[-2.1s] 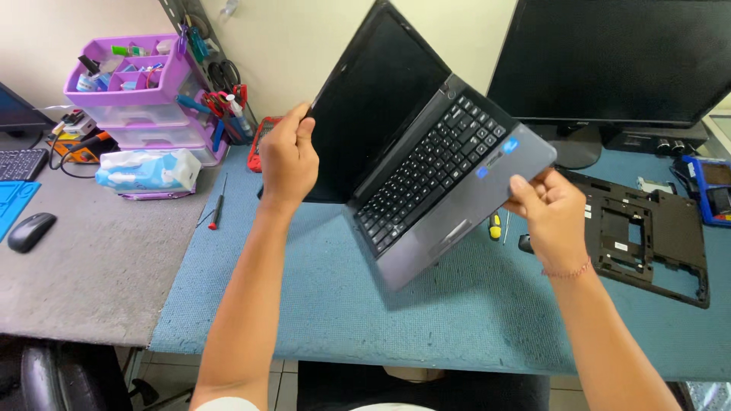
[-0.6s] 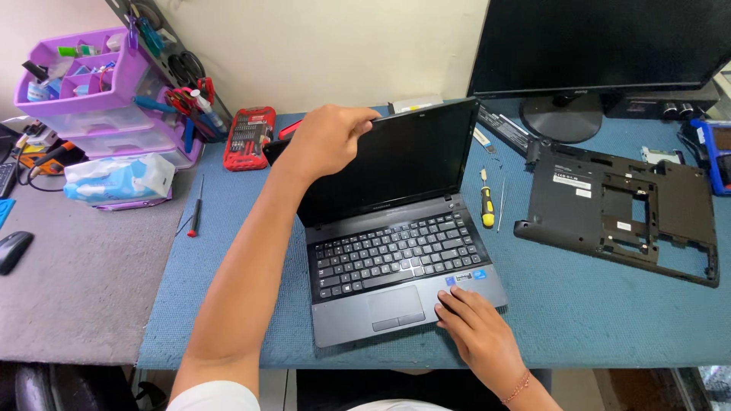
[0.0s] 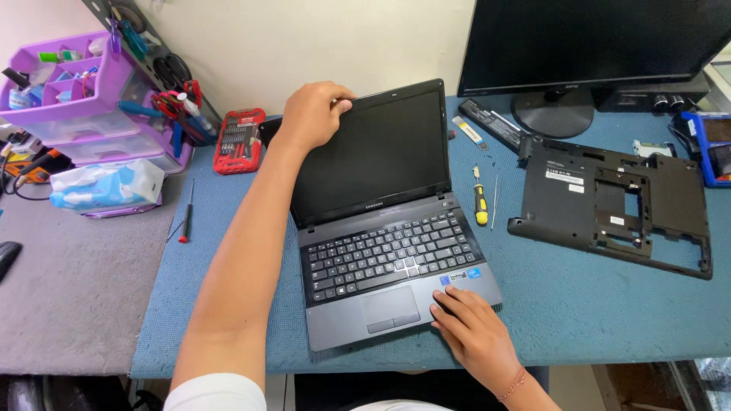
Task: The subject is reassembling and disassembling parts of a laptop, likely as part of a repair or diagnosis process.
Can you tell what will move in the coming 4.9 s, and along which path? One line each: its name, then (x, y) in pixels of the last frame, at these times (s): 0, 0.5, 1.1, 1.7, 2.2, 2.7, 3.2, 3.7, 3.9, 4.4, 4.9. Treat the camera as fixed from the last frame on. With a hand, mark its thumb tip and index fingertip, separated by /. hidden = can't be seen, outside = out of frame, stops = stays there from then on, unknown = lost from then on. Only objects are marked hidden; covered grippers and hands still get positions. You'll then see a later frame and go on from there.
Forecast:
yellow and black screwdriver: (480, 200) (480, 199) (463, 193) (437, 203) (425, 210) (424, 216) (424, 216) (440, 208) (467, 203) (475, 209) (473, 211)
left hand: (345, 103)/(354, 102) (350, 109)/(355, 97) (401, 177)/(404, 159) (393, 188)/(393, 187) (371, 198)/(361, 200) (371, 201)/(363, 184) (374, 205)/(369, 189) (379, 214)/(371, 178) (384, 217)/(380, 184) (386, 231)/(390, 211) (395, 223)/(400, 206)
right hand: (435, 324)/(432, 309) (475, 218)/(485, 203) (489, 202)/(469, 196) (462, 205)/(443, 202) (449, 217)/(427, 213) (450, 221)/(426, 215) (448, 220)/(426, 217) (449, 215)/(443, 209) (473, 211)/(473, 209) (479, 215)/(483, 219) (477, 215)/(483, 218)

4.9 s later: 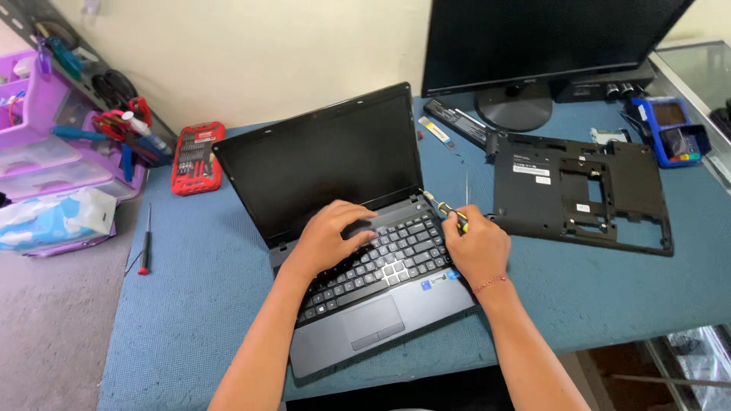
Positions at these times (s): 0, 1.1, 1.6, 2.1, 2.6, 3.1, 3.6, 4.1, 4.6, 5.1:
left hand: (371, 232)/(375, 215) (380, 132)/(371, 89) stops
right hand: (452, 216)/(458, 219) (449, 211)/(456, 199) (444, 199)/(463, 208) (446, 205)/(463, 204) (443, 199)/(462, 206) (446, 208)/(463, 205) (447, 205)/(464, 219) (447, 210)/(459, 202) (452, 212)/(464, 212) (450, 204)/(466, 216)

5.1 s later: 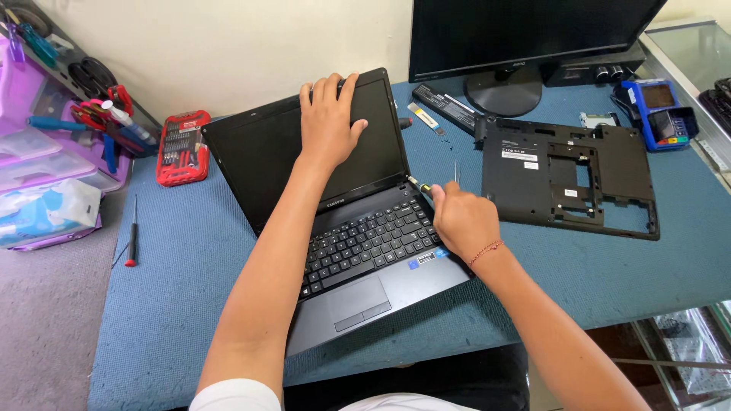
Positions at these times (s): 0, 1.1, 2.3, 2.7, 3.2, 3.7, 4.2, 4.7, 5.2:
yellow and black screwdriver: (427, 191) (428, 195) (346, 216) (344, 226) (347, 236) (347, 237) (347, 237) (343, 240) (354, 226)
left hand: (364, 122)/(354, 75) (364, 121)/(353, 75) (299, 215)/(303, 203) (284, 222)/(282, 219) (290, 227)/(290, 219) (293, 234)/(293, 226) (291, 232)/(291, 224) (289, 238)/(290, 230) (241, 223)/(231, 207)
right hand: (433, 192)/(449, 204) (429, 197)/(446, 211) (356, 222)/(360, 209) (358, 234)/(359, 222) (361, 242)/(360, 229) (362, 243)/(362, 231) (363, 242)/(362, 230) (352, 249)/(353, 233) (358, 236)/(362, 220)

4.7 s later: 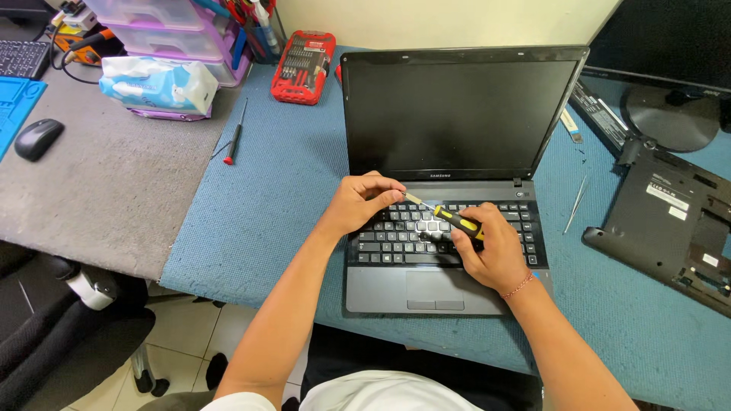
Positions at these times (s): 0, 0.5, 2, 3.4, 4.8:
yellow and black screwdriver: (450, 217) (466, 206) (374, 180) (403, 168) (405, 174)
left hand: (400, 195)/(402, 187) (358, 162)/(355, 143) (354, 171)/(353, 151) (337, 175)/(338, 157) (347, 199)/(346, 195)
right hand: (456, 229)/(462, 213) (466, 218)/(478, 203) (380, 192)/(377, 175) (409, 163)/(416, 172) (418, 176)/(415, 169)

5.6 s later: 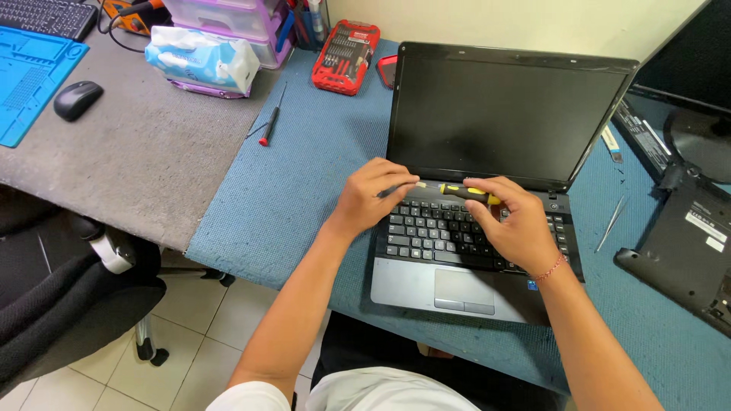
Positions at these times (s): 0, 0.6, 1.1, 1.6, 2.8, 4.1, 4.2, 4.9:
yellow and black screwdriver: (459, 192) (454, 192) (455, 192) (455, 191) (466, 187) (408, 177) (408, 177) (418, 154)
left hand: (410, 184)/(416, 179) (393, 165)/(397, 164) (396, 167)/(400, 166) (405, 176)/(401, 160) (399, 175)/(396, 155) (384, 151)/(385, 148) (384, 152)/(386, 147) (383, 166)/(384, 154)
right hand: (468, 201)/(467, 182) (461, 201)/(461, 185) (461, 199)/(459, 185) (462, 197)/(460, 184) (483, 191)/(475, 186) (413, 186)/(415, 176) (412, 184)/(414, 175) (423, 160)/(426, 151)

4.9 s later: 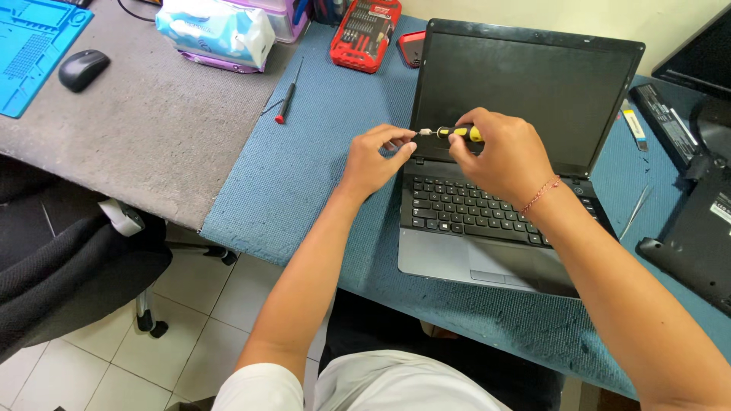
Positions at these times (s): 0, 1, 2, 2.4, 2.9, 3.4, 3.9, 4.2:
yellow and black screwdriver: (452, 132) (452, 131) (460, 137) (474, 135) (348, 97) (330, 68) (447, 106) (503, 137)
left hand: (411, 146)/(413, 134) (414, 135)/(412, 125) (410, 132)/(405, 134) (330, 108)/(328, 102) (296, 100)/(293, 94) (295, 80)/(292, 82) (374, 107)/(374, 103) (415, 128)/(416, 123)
right hand: (458, 139)/(461, 130) (456, 137)/(459, 127) (465, 140)/(469, 132) (483, 141)/(481, 133) (355, 102)/(356, 90) (335, 73)/(336, 63) (464, 114)/(454, 103) (521, 146)/(509, 133)

